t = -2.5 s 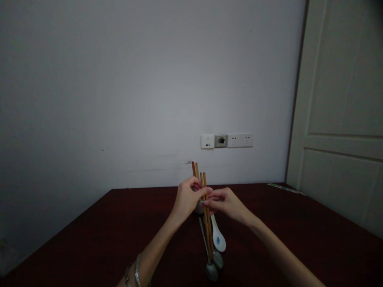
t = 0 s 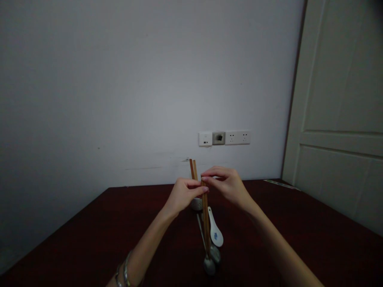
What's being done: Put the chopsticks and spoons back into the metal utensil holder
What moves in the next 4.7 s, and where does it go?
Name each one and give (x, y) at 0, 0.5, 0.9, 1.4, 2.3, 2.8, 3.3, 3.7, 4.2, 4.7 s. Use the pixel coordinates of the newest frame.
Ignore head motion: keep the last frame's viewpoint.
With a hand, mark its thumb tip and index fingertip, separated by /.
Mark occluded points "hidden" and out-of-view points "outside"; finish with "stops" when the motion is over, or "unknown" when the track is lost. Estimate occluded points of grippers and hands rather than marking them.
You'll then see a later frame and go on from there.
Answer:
pair of wooden chopsticks: (206, 215) (205, 213) (197, 209) (197, 207) (197, 208) (203, 193) (202, 159) (201, 168) (199, 176) (200, 178)
left hand: (208, 189)/(210, 190) (206, 189)/(208, 190) (197, 180)/(197, 183) (197, 180)/(197, 182) (198, 180)/(197, 181) (182, 172)/(184, 172) (176, 192)/(177, 194) (177, 195)/(178, 197) stops
right hand: (205, 178)/(201, 178) (204, 178)/(201, 174) (201, 193)/(197, 191) (194, 198)/(193, 197) (194, 198)/(194, 198) (203, 180)/(203, 180) (201, 152)/(203, 152) (199, 161)/(201, 161) (198, 171)/(199, 171) (198, 173)/(199, 175)

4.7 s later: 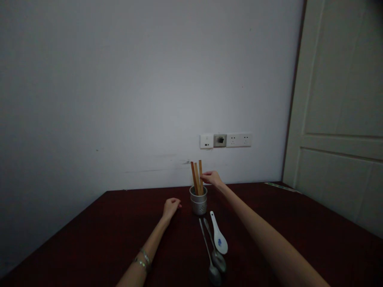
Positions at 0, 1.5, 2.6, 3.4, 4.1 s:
right hand: (200, 176)/(201, 178) (201, 178)/(201, 179) (200, 180)/(200, 180) (223, 199)/(222, 195) (231, 208)/(227, 203)

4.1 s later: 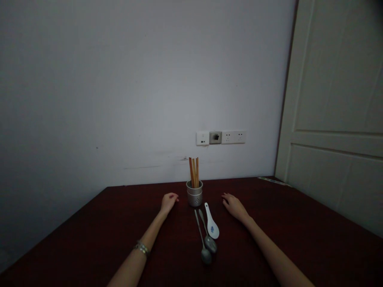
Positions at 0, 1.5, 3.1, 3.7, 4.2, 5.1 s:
slim metal spoon with small bowl: (200, 235) hidden (199, 213) (202, 208) (210, 188) (196, 185)
right hand: (224, 200)/(221, 196) (225, 201)/(222, 197) (217, 181)/(214, 181) (202, 182)/(203, 181) (217, 168)/(217, 168) (215, 197)/(215, 197)

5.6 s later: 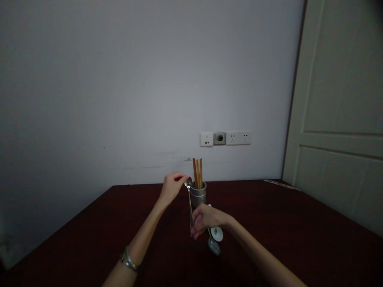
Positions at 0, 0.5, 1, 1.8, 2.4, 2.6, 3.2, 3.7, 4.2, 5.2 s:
slim metal spoon with small bowl: (190, 206) (192, 199) (194, 200) (188, 166) (196, 173) (195, 176) (195, 180) stops
left hand: (189, 176)/(189, 179) (192, 178)/(191, 179) (190, 176)/(189, 178) (185, 147)/(185, 149) (192, 157)/(191, 158) (192, 160)/(192, 161) (192, 166)/(192, 168) (191, 169)/(191, 170) (190, 173)/(190, 172) (180, 194)/(179, 202)
right hand: (192, 235)/(197, 230) (192, 227)/(196, 223) (197, 226)/(199, 224) (228, 194)/(228, 199) (226, 195)/(226, 202) stops

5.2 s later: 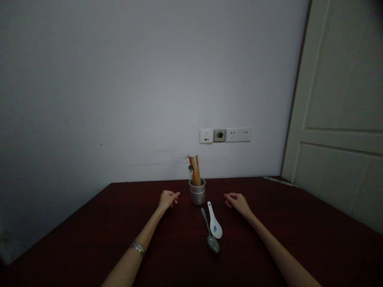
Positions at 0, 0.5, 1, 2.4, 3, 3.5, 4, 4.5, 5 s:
metal spoon with large oval bowl: (209, 230) (209, 230) (209, 229) (204, 226) (206, 208) (208, 206) (212, 190) (207, 178) (201, 199)
left hand: (179, 191)/(177, 200) (184, 206)/(187, 204) (205, 218)/(203, 225) (203, 218)/(201, 223) (204, 200)/(203, 205) (209, 201)/(201, 204) (207, 214)/(201, 217) (192, 182)/(190, 188) (192, 174)/(193, 179)
right hand: (225, 195)/(224, 200) (225, 195)/(225, 200) (225, 196)/(224, 200) (225, 196)/(224, 200) (210, 177)/(209, 179) (207, 180)/(207, 181) (220, 169)/(220, 170) (226, 175)/(226, 175) (210, 220)/(207, 218)

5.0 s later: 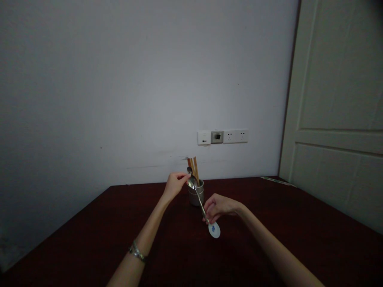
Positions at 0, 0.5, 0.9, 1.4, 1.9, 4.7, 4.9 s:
metal spoon with large oval bowl: (199, 199) (196, 200) (199, 194) (199, 195) (191, 173) hidden (194, 184)
left hand: (190, 175)/(191, 180) (194, 177)/(194, 175) (200, 185)/(199, 187) (202, 186)/(199, 189) (192, 166)/(190, 170) unknown
right hand: (208, 219)/(205, 217) (198, 221)/(196, 218) (200, 214)/(198, 212) (200, 215)/(198, 213) (212, 198)/(211, 197) (221, 200)/(220, 199) (221, 200)/(220, 199)

